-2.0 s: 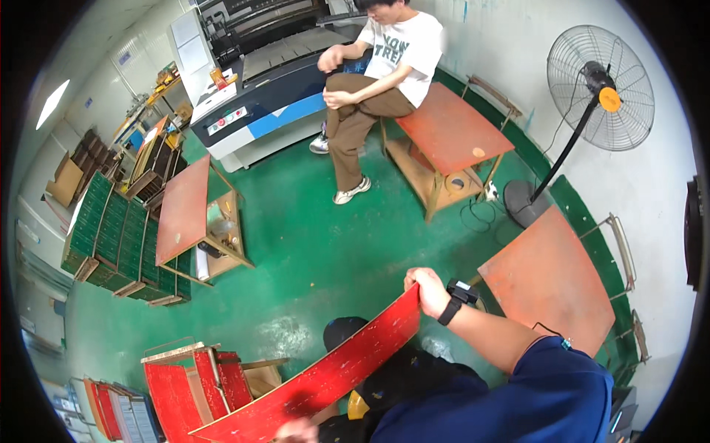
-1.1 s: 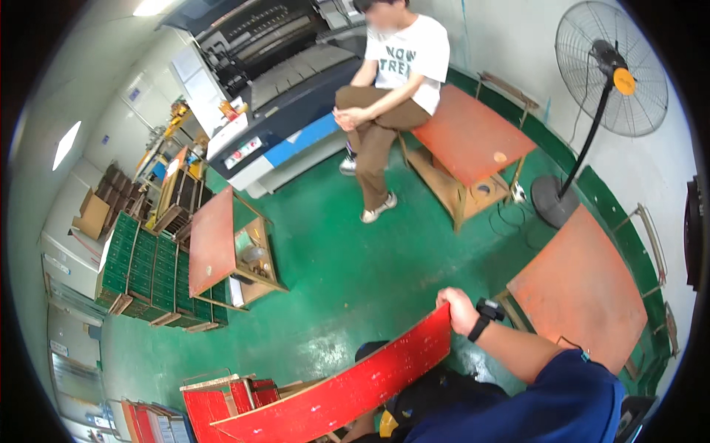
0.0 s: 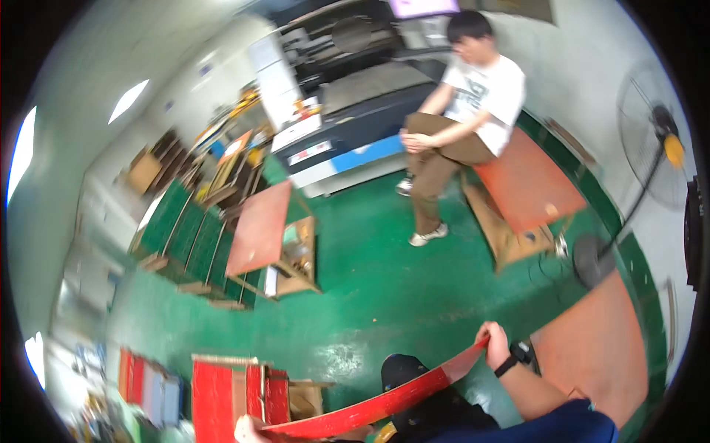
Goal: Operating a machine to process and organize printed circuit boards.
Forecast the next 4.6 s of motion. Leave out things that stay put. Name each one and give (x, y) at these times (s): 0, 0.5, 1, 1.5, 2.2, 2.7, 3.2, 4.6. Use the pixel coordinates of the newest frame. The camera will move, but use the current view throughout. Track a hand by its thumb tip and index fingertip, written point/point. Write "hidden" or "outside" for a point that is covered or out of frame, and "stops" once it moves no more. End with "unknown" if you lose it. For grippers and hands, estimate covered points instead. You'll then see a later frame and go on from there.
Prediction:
long red circuit board: (377, 406) (228, 383) (167, 419) (184, 435) (209, 430) (218, 410) stops
long red circuit board: (212, 401) (212, 401) (212, 401) (212, 401) (212, 401) (167, 405) (168, 391) hidden
left hand: (237, 419)/(253, 432) outside outside outside outside (199, 441)/(193, 441) (164, 430)/(162, 434) unknown
right hand: (484, 325)/(481, 340) (246, 288)/(257, 304) (160, 306)/(168, 312) (170, 345)/(179, 350) (191, 357)/(199, 361) (332, 356)/(335, 358) (464, 380)/(469, 378) (196, 405)/(188, 406)

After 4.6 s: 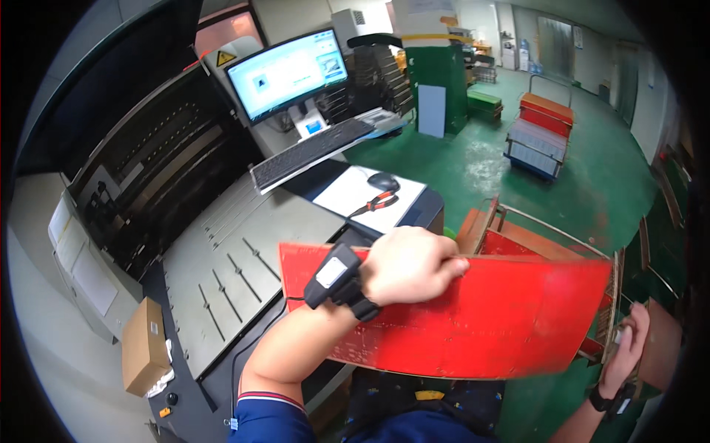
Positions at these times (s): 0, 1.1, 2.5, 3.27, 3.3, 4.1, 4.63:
long red circuit board: (444, 316) (284, 215) (187, 280) (187, 280) (187, 280) (187, 280) hidden
left hand: (458, 262)/(442, 262) (319, 313)/(292, 271) (231, 330)/(232, 328) (221, 333)/(221, 331) (221, 334)/(221, 332) (289, 359)/(287, 355) (402, 386)/(403, 382)
right hand: (623, 330)/(625, 316) (421, 298)/(423, 299) (213, 289)/(215, 277) (216, 293)/(215, 274) (219, 295)/(219, 276) (443, 375)/(444, 364) (465, 418)/(466, 410)

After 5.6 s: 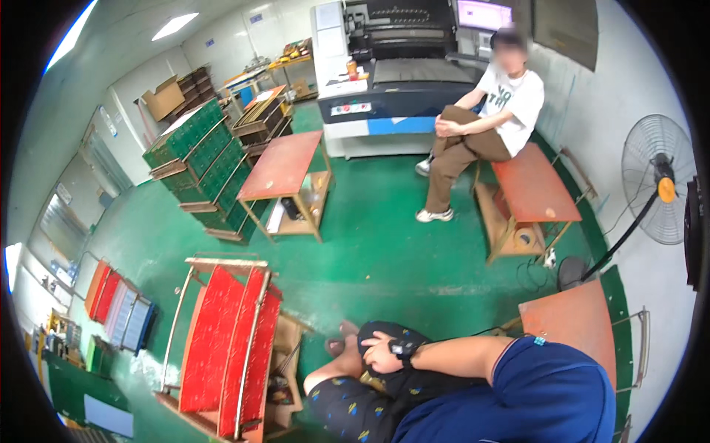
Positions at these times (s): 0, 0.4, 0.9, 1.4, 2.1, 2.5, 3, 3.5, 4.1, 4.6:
right hand: (376, 364)/(371, 365) (369, 363)/(367, 363) (378, 356)/(374, 356) (376, 359)/(372, 359) (374, 357)/(369, 358) (378, 349)/(375, 350) (397, 325)/(391, 319) (525, 332)/(536, 320) (509, 327)/(519, 315) (482, 350)/(482, 350)

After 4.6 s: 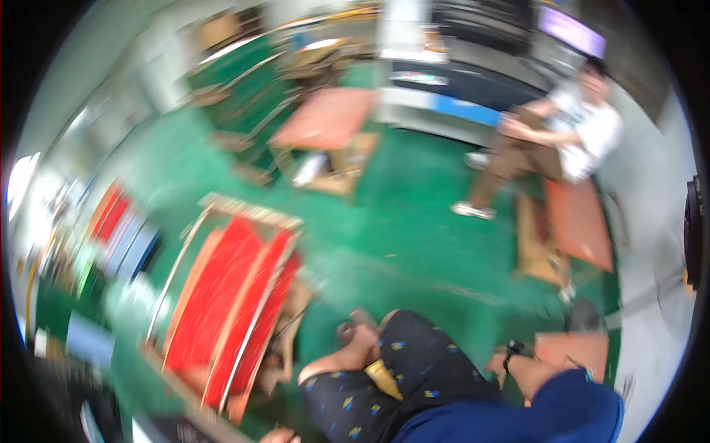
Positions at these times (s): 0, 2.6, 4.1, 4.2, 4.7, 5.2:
left hand: (294, 437)/(289, 429) (300, 440)/(294, 431) (298, 442)/(294, 432) outside/(298, 435) (314, 434)/(309, 430) (306, 431)/(300, 426)
right hand: (492, 368)/(491, 366) (506, 347)/(513, 340) (414, 320)/(416, 310) (412, 321)/(413, 311) (404, 317)/(403, 309) (395, 323)/(398, 315)

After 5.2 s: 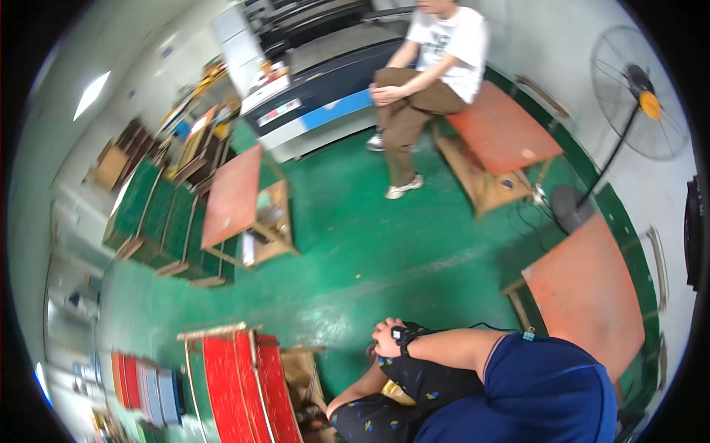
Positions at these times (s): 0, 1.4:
left hand: outside (267, 433)/(250, 436)

